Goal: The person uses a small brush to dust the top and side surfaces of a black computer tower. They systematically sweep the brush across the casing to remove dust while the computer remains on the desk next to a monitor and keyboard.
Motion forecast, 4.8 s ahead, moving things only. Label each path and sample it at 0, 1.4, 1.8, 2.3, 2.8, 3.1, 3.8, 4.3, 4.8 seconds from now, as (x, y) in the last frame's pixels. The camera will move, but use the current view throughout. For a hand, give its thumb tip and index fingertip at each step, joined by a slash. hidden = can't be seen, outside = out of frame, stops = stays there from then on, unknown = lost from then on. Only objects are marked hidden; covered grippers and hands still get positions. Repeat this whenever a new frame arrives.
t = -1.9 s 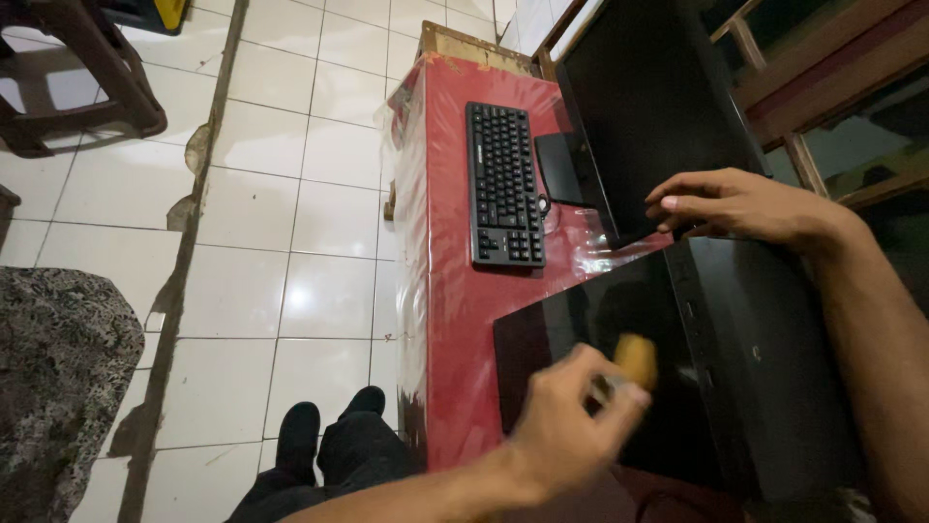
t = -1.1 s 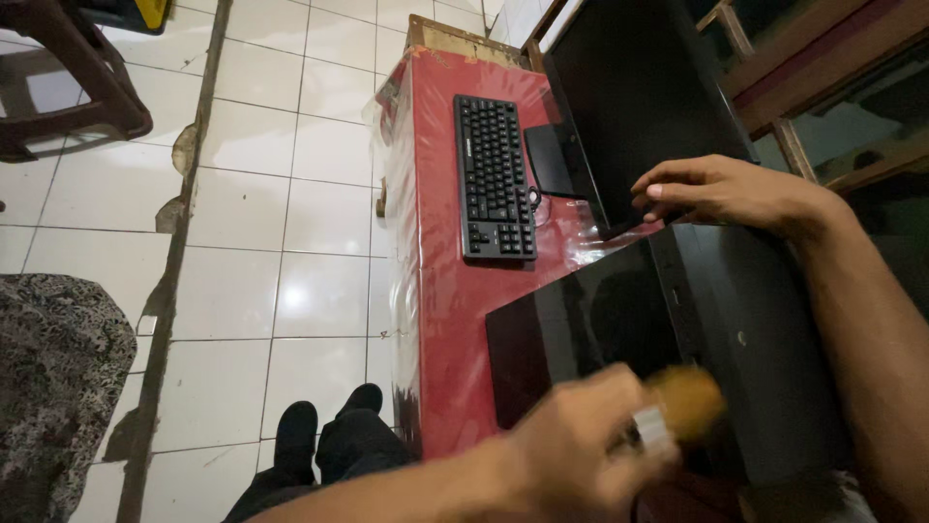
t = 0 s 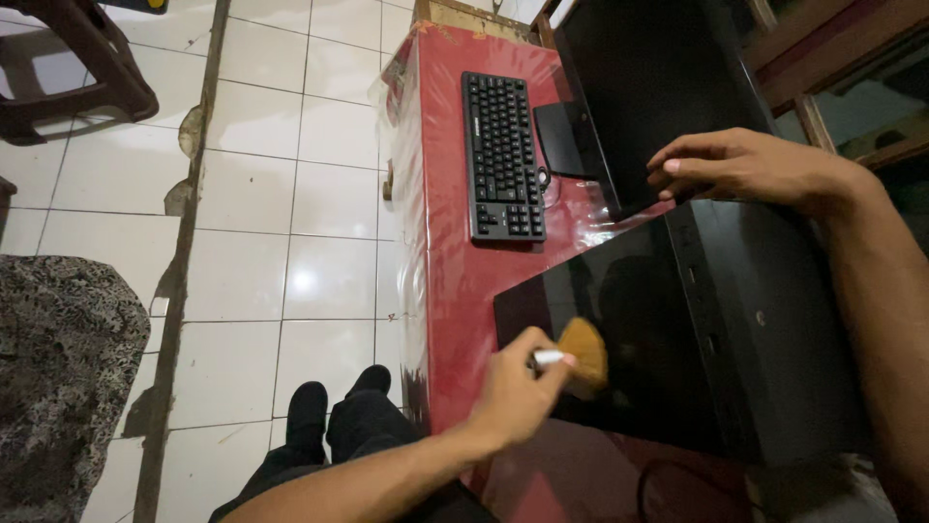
small brush with yellow bristles: (573, 357) (511, 384) (502, 387) (507, 359) (523, 330) (518, 329) (573, 327) (583, 294) (636, 268)
left hand: (585, 361)/(566, 366) (518, 384)/(501, 385) (510, 384)/(498, 385) (514, 369)/(499, 371) (530, 341)/(516, 343) (533, 329)/(513, 333) (578, 324)/(562, 327) (590, 285)/(572, 290) (640, 294)/(623, 280)

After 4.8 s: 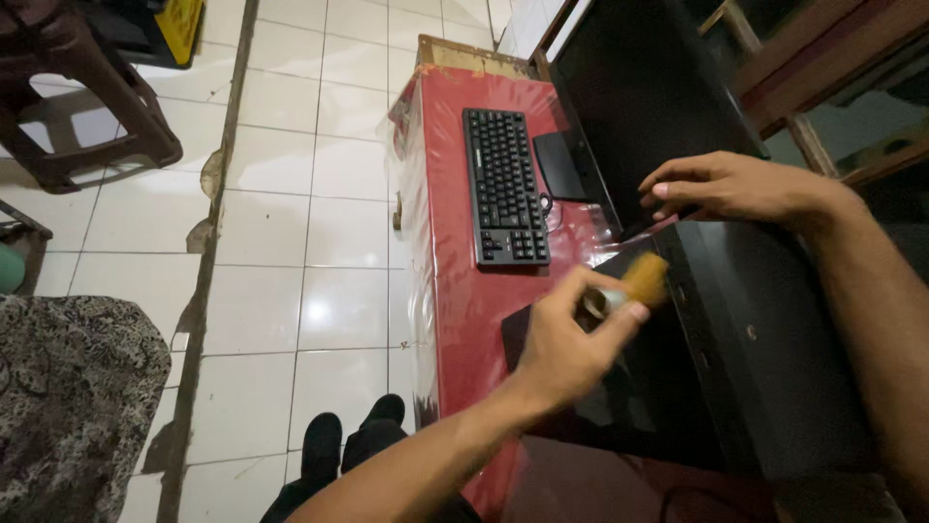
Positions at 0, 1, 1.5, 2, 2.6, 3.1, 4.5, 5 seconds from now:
small brush with yellow bristles: (631, 288) (571, 280) (581, 291) (624, 287) (595, 256) (631, 261) (531, 304) (504, 327)
left hand: (637, 312)/(620, 299) (568, 270)/(566, 279) (579, 290)/(574, 290) (622, 297)/(613, 300) (596, 238)/(585, 246) (627, 272)/(617, 278) (523, 304)/(519, 314) (500, 316)/(495, 326)

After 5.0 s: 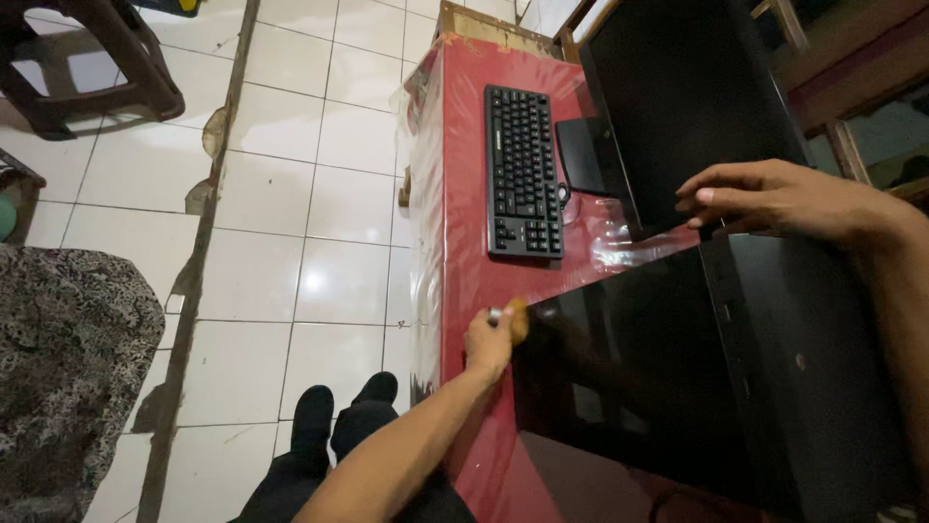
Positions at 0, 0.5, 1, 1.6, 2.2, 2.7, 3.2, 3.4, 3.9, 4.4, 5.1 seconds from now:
small brush with yellow bristles: (511, 318) (508, 386) (508, 408) (525, 345) (601, 347) (609, 342) (606, 301) (681, 362) (652, 265) (634, 263) (668, 321)
left hand: (508, 307)/(501, 316) (505, 373)/(500, 382) (505, 389)/(502, 403) (531, 340)/(522, 353) (597, 344)/(582, 346) (614, 336)/(598, 342) (622, 304)/(602, 310) (686, 385)/(660, 366) (656, 271)/(633, 272) (643, 259)/(628, 262) (665, 325)/(645, 312)

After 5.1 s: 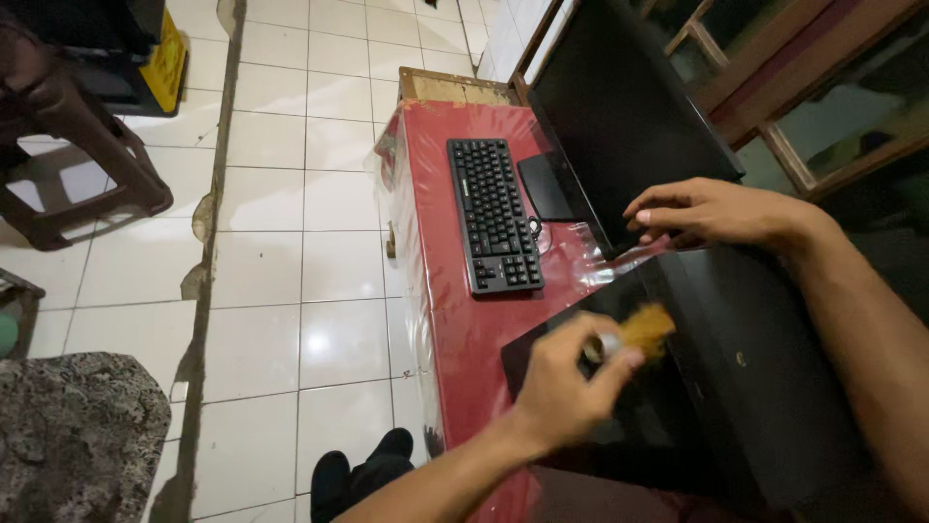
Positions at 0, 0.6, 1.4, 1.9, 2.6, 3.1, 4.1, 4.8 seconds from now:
small brush with yellow bristles: (633, 337) (628, 247) (696, 231) (747, 250) (756, 219) (748, 231) (844, 209) (842, 208)
left hand: (630, 342)/(612, 332) (625, 253)/(619, 256) (697, 224)/(697, 233) (741, 246)/(736, 252) (761, 214)/(757, 220) (743, 227)/(737, 234) (836, 201)/(831, 215) (852, 195)/(843, 208)
right hand: (634, 216)/(626, 217) (691, 191)/(686, 188) (875, 164)/(884, 164) (888, 214)/(887, 230) (890, 200)/(888, 226) (890, 197)/(891, 219) (922, 195)/(896, 228) outside/(906, 217)

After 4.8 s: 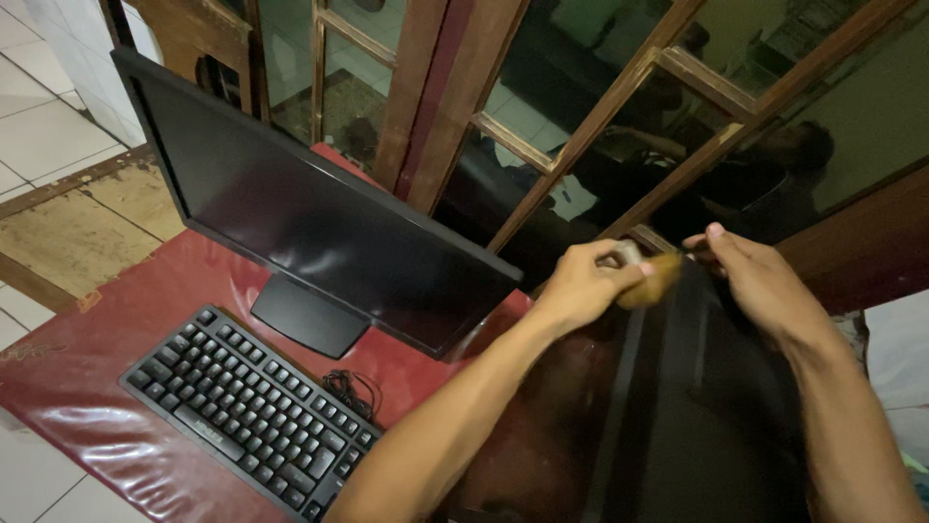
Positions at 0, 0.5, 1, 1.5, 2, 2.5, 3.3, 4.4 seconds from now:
small brush with yellow bristles: (644, 273) (651, 276) (587, 298) (551, 317) (538, 328) (557, 316) (610, 281) (627, 350)
left hand: (651, 267)/(639, 261) (651, 273)/(642, 268) (593, 290)/(584, 291) (561, 303)/(553, 306) (542, 319)/(536, 316) (552, 311)/(537, 328) (614, 276)/(610, 280) (618, 346)/(617, 336)

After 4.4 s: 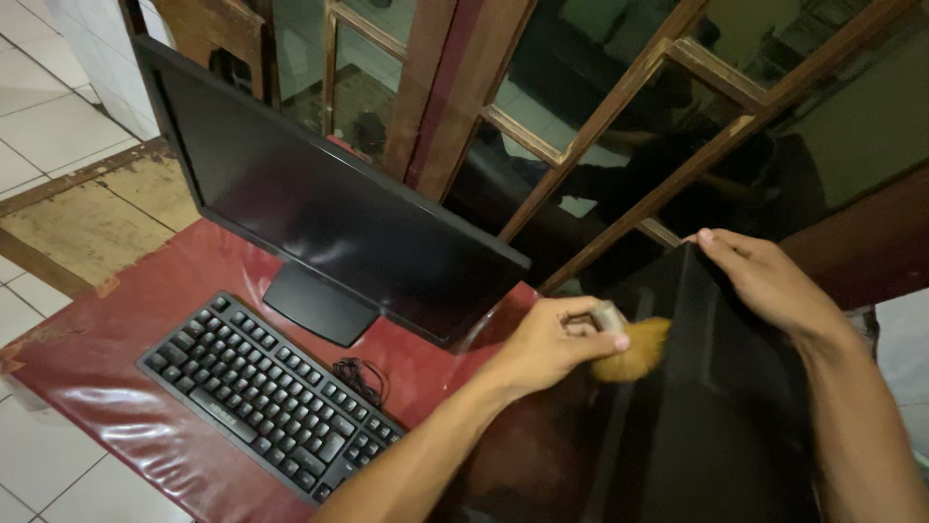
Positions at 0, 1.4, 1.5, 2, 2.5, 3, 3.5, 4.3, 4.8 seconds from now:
small brush with yellow bristles: (626, 343) (602, 352) (601, 368) (584, 358) (582, 351) (579, 358) (575, 349) (585, 341) (584, 330)
left hand: (617, 338)/(616, 329) (606, 350)/(602, 347) (595, 364)/(591, 361) (583, 362)/(580, 355) (575, 358)/(579, 335) (567, 351)/(576, 337) (572, 343)/(572, 318) (581, 334)/(583, 317) (578, 324)/(579, 319)

